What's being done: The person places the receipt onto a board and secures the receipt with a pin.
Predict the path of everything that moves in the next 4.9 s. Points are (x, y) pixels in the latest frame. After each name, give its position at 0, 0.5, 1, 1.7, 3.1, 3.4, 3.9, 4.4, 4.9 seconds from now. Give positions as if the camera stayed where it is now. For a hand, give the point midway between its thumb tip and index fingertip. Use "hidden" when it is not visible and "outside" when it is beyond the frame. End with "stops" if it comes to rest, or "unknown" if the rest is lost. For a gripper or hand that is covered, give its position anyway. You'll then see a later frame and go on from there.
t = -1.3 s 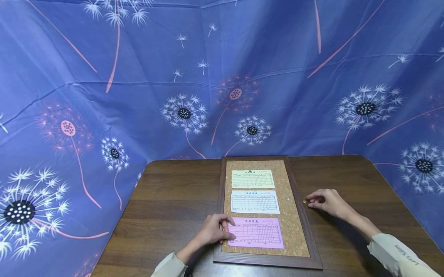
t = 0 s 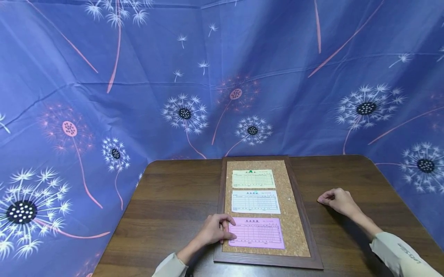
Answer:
small orange push pin: hidden (319, 198) (317, 200) (317, 201) (291, 204) (283, 206) (273, 210) (262, 215) (255, 218)
right hand: (325, 203) (325, 201) (322, 202) (322, 203) (295, 205) (287, 207) (276, 212) (265, 217) (257, 221)

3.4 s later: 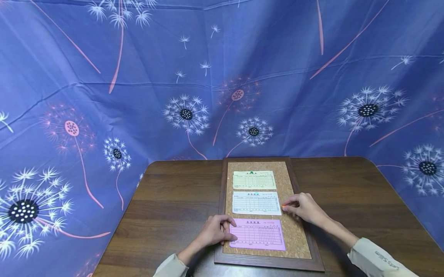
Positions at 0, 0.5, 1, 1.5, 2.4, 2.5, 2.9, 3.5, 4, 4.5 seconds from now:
small orange push pin: (284, 208) (274, 212) (263, 217) (256, 219) (253, 220) stops
right hand: (288, 209) (277, 213) (266, 219) (258, 223) stops

